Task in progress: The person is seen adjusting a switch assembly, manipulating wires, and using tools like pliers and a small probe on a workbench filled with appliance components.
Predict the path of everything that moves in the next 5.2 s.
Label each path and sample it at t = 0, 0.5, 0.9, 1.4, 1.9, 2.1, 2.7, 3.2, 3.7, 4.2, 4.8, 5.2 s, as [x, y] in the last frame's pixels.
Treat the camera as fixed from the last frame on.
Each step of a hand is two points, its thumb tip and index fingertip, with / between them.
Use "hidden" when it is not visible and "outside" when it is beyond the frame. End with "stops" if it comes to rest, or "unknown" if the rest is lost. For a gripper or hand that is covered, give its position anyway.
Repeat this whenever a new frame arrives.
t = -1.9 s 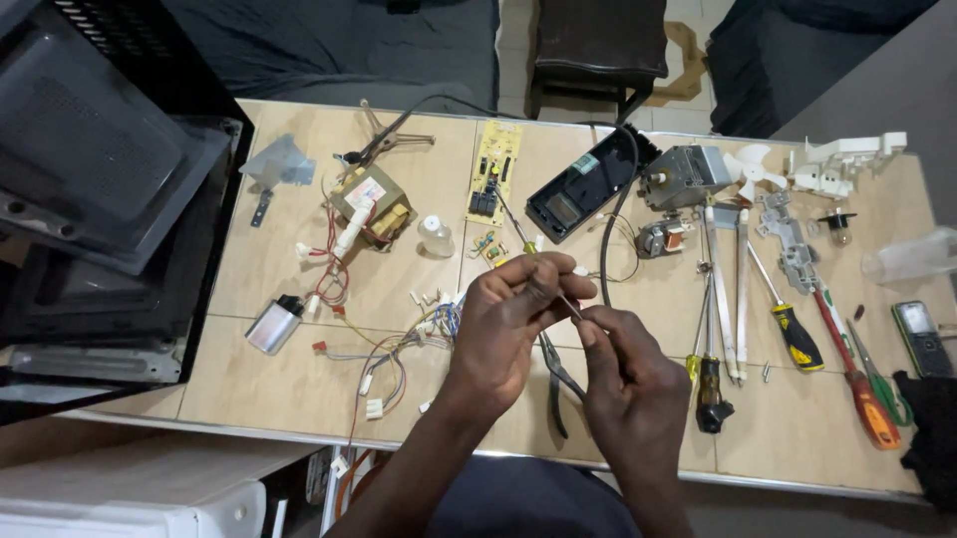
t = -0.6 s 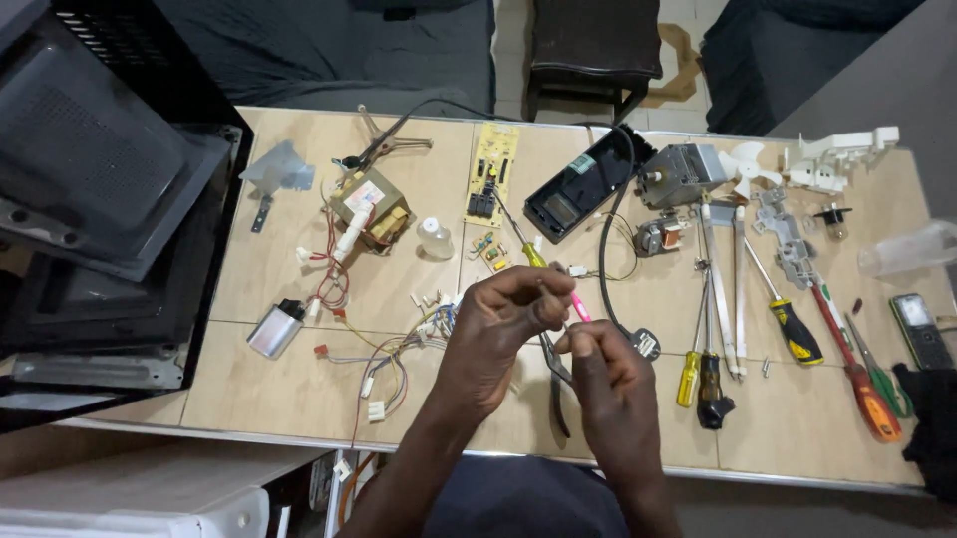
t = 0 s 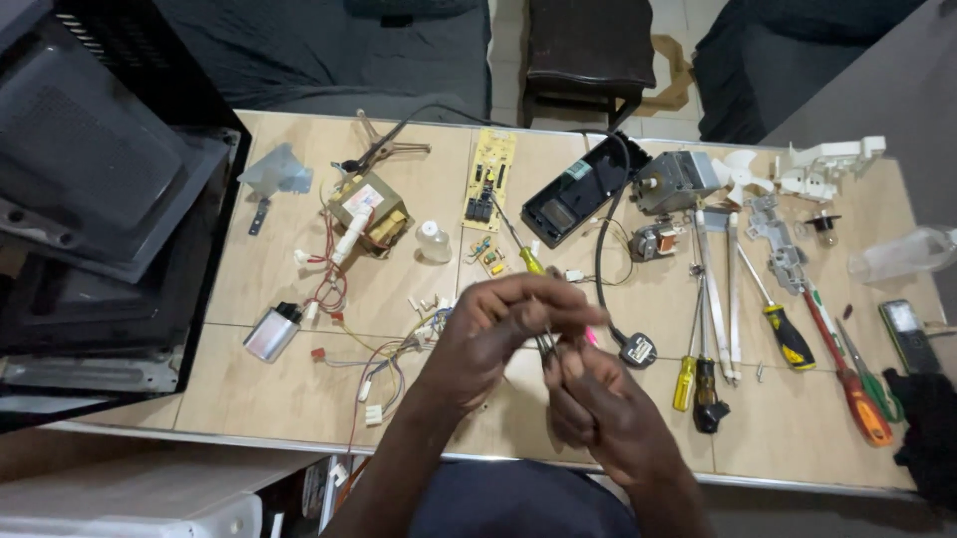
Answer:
thin metal probe: [565, 327] [561, 325] [563, 319] [664, 321] [711, 340] [740, 340] [720, 349] [700, 375] [710, 347] [697, 381] [697, 383] [688, 348]
small translucent connector sleeve: hidden hidden hidden hidden hidden hidden [607, 319] [595, 323] [594, 334] [593, 338] [591, 321] [569, 326]
left hand: [547, 306]/[579, 296] [541, 290]/[547, 285] [533, 271]/[534, 275] [506, 267]/[500, 264] [559, 307]/[562, 295] [564, 311]/[564, 297] [572, 315]/[568, 299] [577, 318]/[581, 309] [583, 326]/[589, 320] [579, 324]/[584, 319] [566, 311]/[572, 305] [575, 332]/[577, 305]
right hand: [565, 355]/[548, 381] [572, 342]/[565, 325] [586, 336]/[566, 345] [677, 340]/[650, 358] [683, 321]/[686, 322] [704, 319]/[707, 329] [678, 325]/[697, 333] [653, 344]/[676, 341] [680, 337]/[686, 338] [632, 353]/[668, 357] [636, 342]/[665, 351] [640, 330]/[676, 334]

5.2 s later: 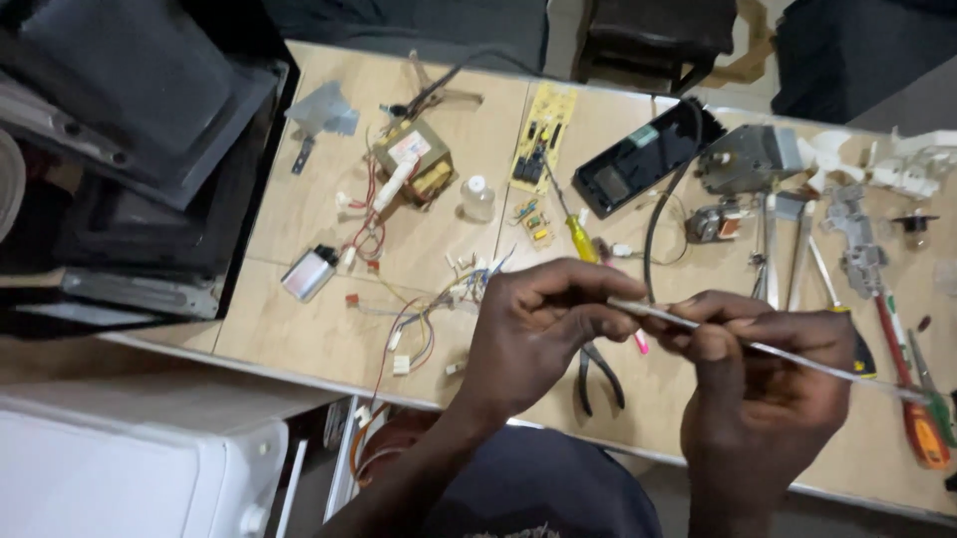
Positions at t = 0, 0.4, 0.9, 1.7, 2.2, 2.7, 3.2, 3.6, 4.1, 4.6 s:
thin metal probe: [766, 348] [764, 349] [762, 355] [772, 370] [763, 360] [772, 376] [756, 396] [774, 378] [769, 375] [773, 387]
small translucent connector sleeve: [628, 306] [629, 315] [650, 321] [658, 326] [657, 330] [654, 329] [650, 319] [655, 314] [661, 337] [657, 346]
left hand: [635, 314]/[639, 285] [623, 311]/[634, 296] [636, 319]/[649, 301] [644, 319]/[655, 306] [643, 321]/[655, 309] [642, 319]/[652, 309] [644, 316]/[650, 302] [651, 330]/[660, 298] [646, 334]/[661, 317] [645, 339]/[664, 329]
right hand: [712, 321]/[752, 330] [726, 332]/[752, 330] [752, 347]/[762, 343] [749, 358]/[774, 355] [759, 363]/[779, 355] [732, 361]/[764, 365] [711, 363]/[754, 372] [743, 362]/[780, 366] [752, 367]/[773, 367] [752, 379]/[778, 371]

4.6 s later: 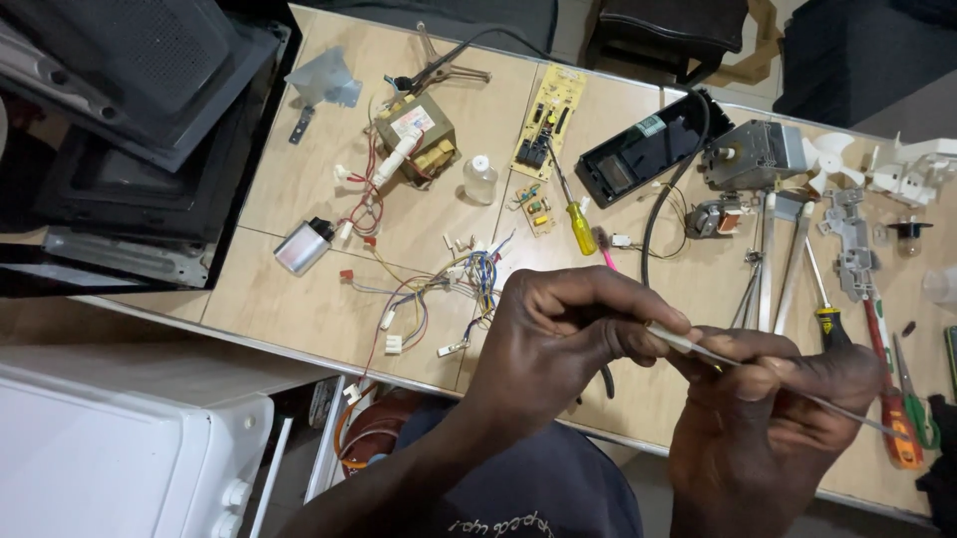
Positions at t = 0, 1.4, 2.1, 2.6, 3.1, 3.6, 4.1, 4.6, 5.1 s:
thin metal probe: [778, 383] [753, 346] [810, 359] [791, 356] [782, 346] [803, 379] [796, 386] [786, 360] [787, 363]
small translucent connector sleeve: [668, 336] [625, 296] [649, 326] [657, 323] [652, 325] [669, 330] [668, 341] stops
left hand: [657, 328]/[676, 320] [618, 292]/[625, 282] [648, 330]/[671, 301] [663, 331]/[680, 300] [668, 332]/[678, 304] [664, 342]/[668, 312] [674, 350]/[682, 321] [669, 350]/[676, 321] [665, 348]/[676, 317]
right hand: [758, 374]/[783, 368] [761, 336]/[746, 328] [854, 341]/[843, 351] [828, 351]/[830, 353] [781, 327]/[787, 335] [817, 386]/[834, 369] [822, 405]/[840, 378] [809, 359]/[794, 350] [813, 355]/[799, 356]

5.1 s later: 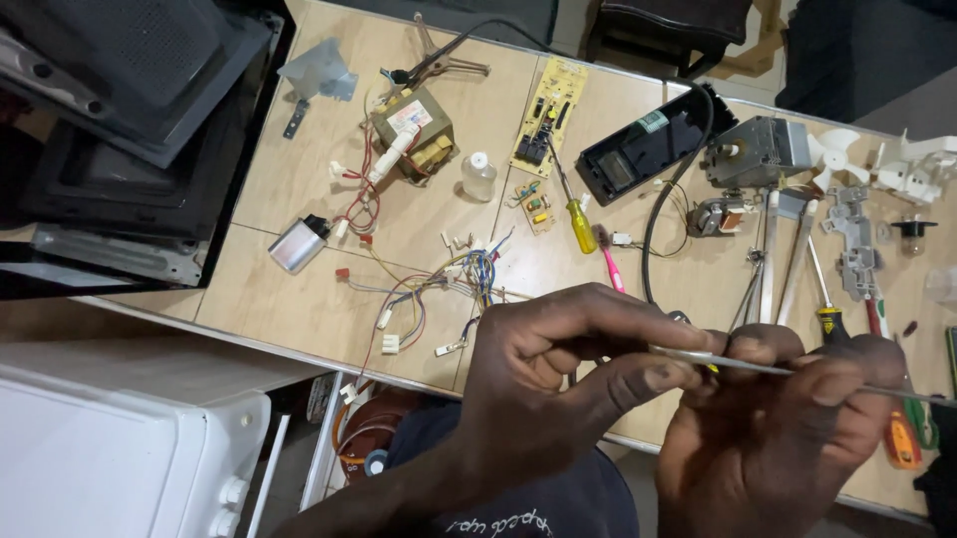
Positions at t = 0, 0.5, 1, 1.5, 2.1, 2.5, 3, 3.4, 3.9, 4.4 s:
thin metal probe: [804, 377] [785, 359] [800, 374] [810, 378] [824, 383] [823, 401] [726, 386] [811, 408] [614, 348] [621, 345]
small translucent connector sleeve: [680, 354] [678, 353] [675, 346] [657, 320] [664, 325] [654, 322] [618, 321] [593, 304] [576, 292] [567, 285]
left hand: [681, 365]/[691, 331] [677, 365]/[687, 333] [679, 363]/[686, 334] [653, 329]/[669, 311] [662, 340]/[673, 312] [638, 328]/[666, 330] [620, 334]/[633, 326] [410, 238]/[420, 233] [567, 285]/[571, 284] [516, 235]/[519, 224]
right hand: [834, 371]/[816, 368] [819, 351]/[778, 362] [807, 357]/[793, 363] [809, 335]/[748, 304] [845, 377]/[837, 365] [829, 398]/[848, 387] [669, 359]/[696, 361] [766, 396]/[786, 406] [604, 375]/[622, 376] [614, 367]/[630, 371]

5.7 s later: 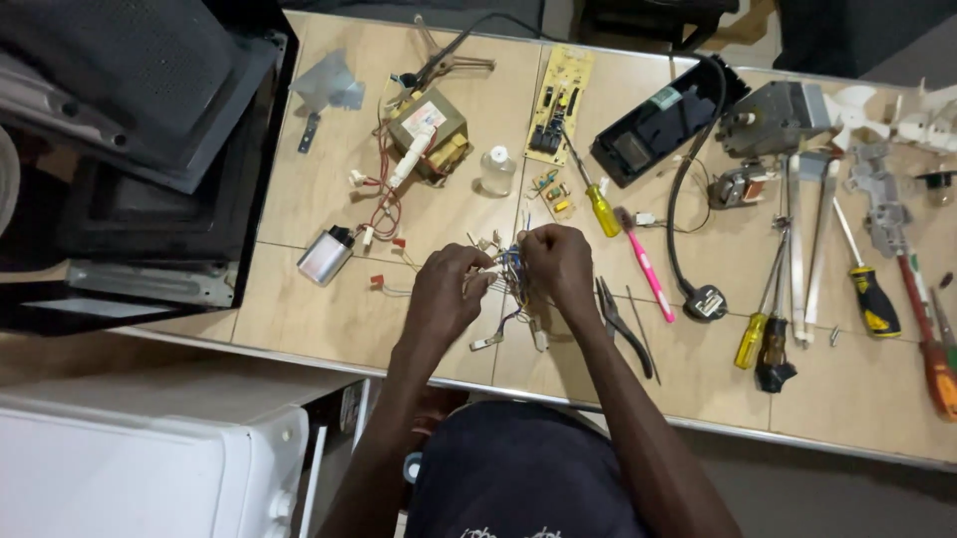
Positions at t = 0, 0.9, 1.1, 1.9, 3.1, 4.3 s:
multicolored wire harness: [496, 275] [511, 323] [508, 327] [487, 323] [534, 331] [532, 328]
pink toothbrush: [644, 265] [644, 265] [644, 265] [642, 261] [679, 253] [561, 270]
left hand: [492, 277]/[491, 261] [535, 270]/[536, 269] [542, 277]/[550, 268] [541, 259]/[549, 261] [546, 271]/[545, 264] [533, 271]/[541, 258]
right hand: [525, 239]/[523, 247] [544, 255]/[556, 267] [554, 244]/[565, 267] [647, 317]/[656, 321] [712, 295]/[703, 293] [583, 288]/[575, 275]

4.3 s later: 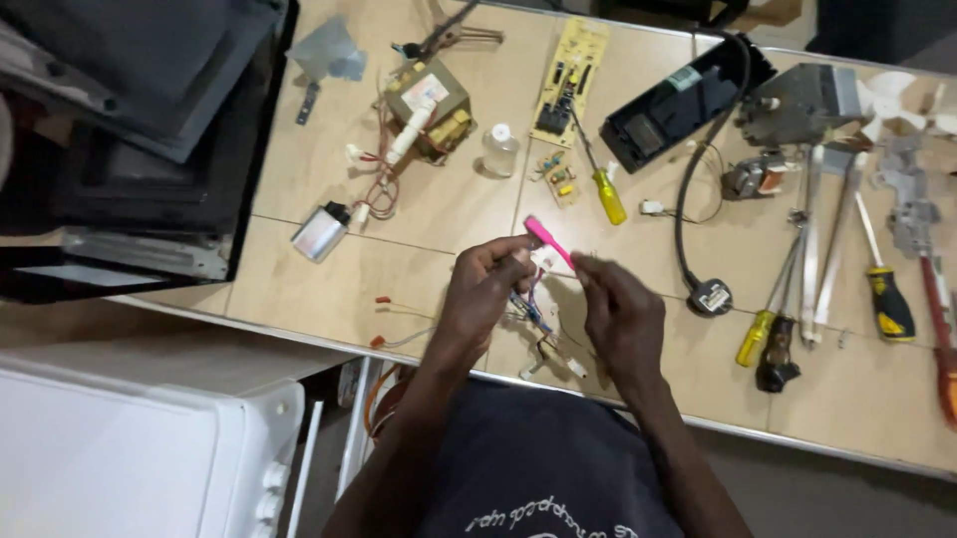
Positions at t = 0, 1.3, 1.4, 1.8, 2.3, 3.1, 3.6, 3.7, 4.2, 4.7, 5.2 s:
multicolored wire harness: [523, 314] [550, 327] [551, 328] [552, 328] [549, 307] [524, 295] [545, 323] [552, 326] [548, 289] stops
pink toothbrush: [562, 254] [592, 301] [610, 293] [620, 274] [610, 271] [578, 231] [643, 204] [642, 207] [595, 257] [639, 249] [587, 260]
left hand: [531, 255]/[541, 241] [551, 263]/[553, 279] [551, 263]/[552, 281] [551, 259]/[550, 283] [537, 249]/[538, 271] [552, 303]/[553, 291] [571, 273]/[590, 265] [576, 271]/[591, 265] [550, 250]/[562, 247] [536, 250]/[549, 243] [535, 254]/[546, 248]
right hand: [581, 274]/[574, 261] [612, 305]/[591, 329] [626, 297]/[598, 319] [637, 290]/[634, 279] [627, 279]/[624, 274] [559, 273]/[559, 283] [604, 240]/[601, 261] [603, 243]/[600, 262] [632, 271]/[621, 255] [653, 273]/[644, 259] [614, 288]/[596, 278]

